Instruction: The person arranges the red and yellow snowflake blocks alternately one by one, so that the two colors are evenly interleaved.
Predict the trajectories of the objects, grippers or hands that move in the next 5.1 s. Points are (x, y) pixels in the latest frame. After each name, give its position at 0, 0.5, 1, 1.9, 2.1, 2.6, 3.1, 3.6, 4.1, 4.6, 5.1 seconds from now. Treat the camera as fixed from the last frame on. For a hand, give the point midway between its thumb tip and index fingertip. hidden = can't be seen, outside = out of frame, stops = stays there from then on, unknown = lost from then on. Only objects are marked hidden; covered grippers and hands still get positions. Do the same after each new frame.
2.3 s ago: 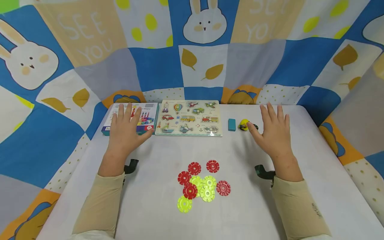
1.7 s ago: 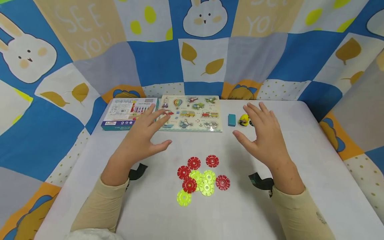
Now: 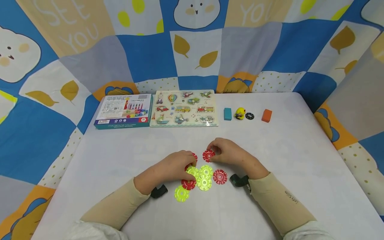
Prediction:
yellow snowflake block: (192, 173) (192, 175) (192, 176) (190, 159) (183, 149) (155, 126) (144, 135) (144, 139) stops
red snowflake block: (209, 155) (209, 156) (209, 156) (209, 157) (209, 158) (209, 157) (208, 158) (209, 157) (210, 148) (204, 133) (173, 126)
red snowflake block: (188, 183) (189, 186) (186, 191) (189, 197) stops
left hand: (196, 176) (195, 178) (195, 181) (194, 156) (186, 146) (156, 125) (145, 134) (145, 138) stops
right hand: (209, 156) (208, 157) (209, 158) (209, 160) (209, 160) (209, 160) (209, 160) (209, 157) (211, 147) (205, 130) (176, 124)

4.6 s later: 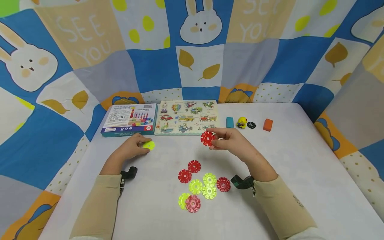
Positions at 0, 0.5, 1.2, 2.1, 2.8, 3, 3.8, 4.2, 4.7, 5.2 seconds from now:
red snowflake block: (208, 139) (179, 132) (161, 140) (159, 144) stops
yellow snowflake block: (209, 191) (209, 191) (209, 191) (209, 191) (209, 191) (209, 191) (209, 191) (209, 190) (211, 181) (206, 142)
left hand: (151, 145) (151, 145) (150, 145) (151, 145) (161, 143) (160, 143) unknown
right hand: (210, 136) (182, 130) (161, 138) (162, 144) (169, 139) (175, 141) (208, 191) (209, 192) (210, 180) (206, 142)

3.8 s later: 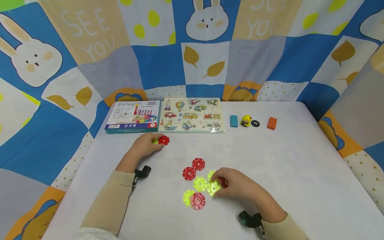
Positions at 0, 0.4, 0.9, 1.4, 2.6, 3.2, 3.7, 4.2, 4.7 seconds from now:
yellow snowflake block: (214, 189) (213, 187) (216, 179) (211, 140) (175, 141) stops
right hand: (214, 189) (214, 189) (216, 178) (212, 140) (178, 141) (179, 141) (180, 139) (190, 149) (199, 166)

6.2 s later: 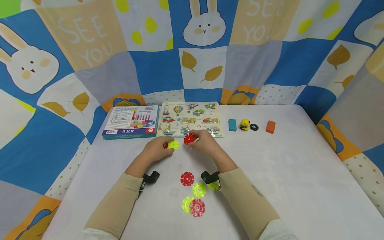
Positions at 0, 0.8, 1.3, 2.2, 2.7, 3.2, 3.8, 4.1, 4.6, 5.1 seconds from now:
red snowflake block: (190, 139) (185, 143) stops
yellow snowflake block: (214, 185) (214, 185) (214, 185) (214, 185) (214, 183) (214, 183) (215, 149) (205, 137) (197, 144) (197, 144)
left hand: (175, 146) (175, 146) (182, 145) (187, 145) stops
right hand: (188, 139) (188, 145) (189, 146) (204, 150) (215, 183) (215, 184) (215, 148) (206, 136) (198, 144) (201, 146)

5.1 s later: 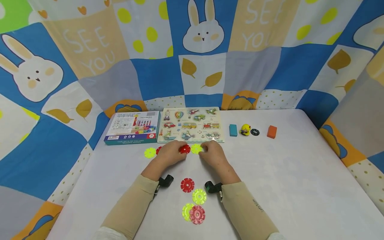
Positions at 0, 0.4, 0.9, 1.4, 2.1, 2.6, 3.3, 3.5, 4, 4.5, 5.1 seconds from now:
red snowflake block: (187, 185) (187, 185) (187, 185) (188, 186) (190, 190) (199, 153) (210, 147) stops
left hand: (187, 150) (195, 149) (197, 150) (196, 149) (196, 150) (197, 150) (196, 149) (196, 149) (198, 149) (209, 150) (208, 149)
right hand: (201, 151) (201, 151) (197, 153) (188, 181) (190, 189) (198, 153) (211, 146) (213, 148) (213, 151) (214, 151) (207, 151)

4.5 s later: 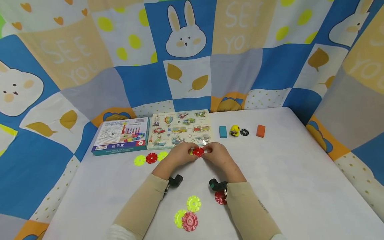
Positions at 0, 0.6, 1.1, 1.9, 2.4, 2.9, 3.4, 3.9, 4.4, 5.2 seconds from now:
yellow snowflake block: (181, 219) (181, 219) (181, 219) (181, 212) (201, 199) (203, 170) (213, 149) (210, 151) stops
red snowflake block: (190, 221) (190, 221) (190, 221) (190, 213) (211, 212) (214, 213) stops
yellow snowflake block: (193, 204) (193, 204) (193, 204) (195, 191) (213, 184) stops
left hand: (200, 153) (198, 152) (198, 152) (198, 152) (198, 152) (198, 152) (198, 153) (198, 153) (198, 152) (210, 152)
right hand: (204, 153) (196, 154) (187, 206) (178, 216) (199, 203) (202, 171) (212, 147) (215, 152) stops

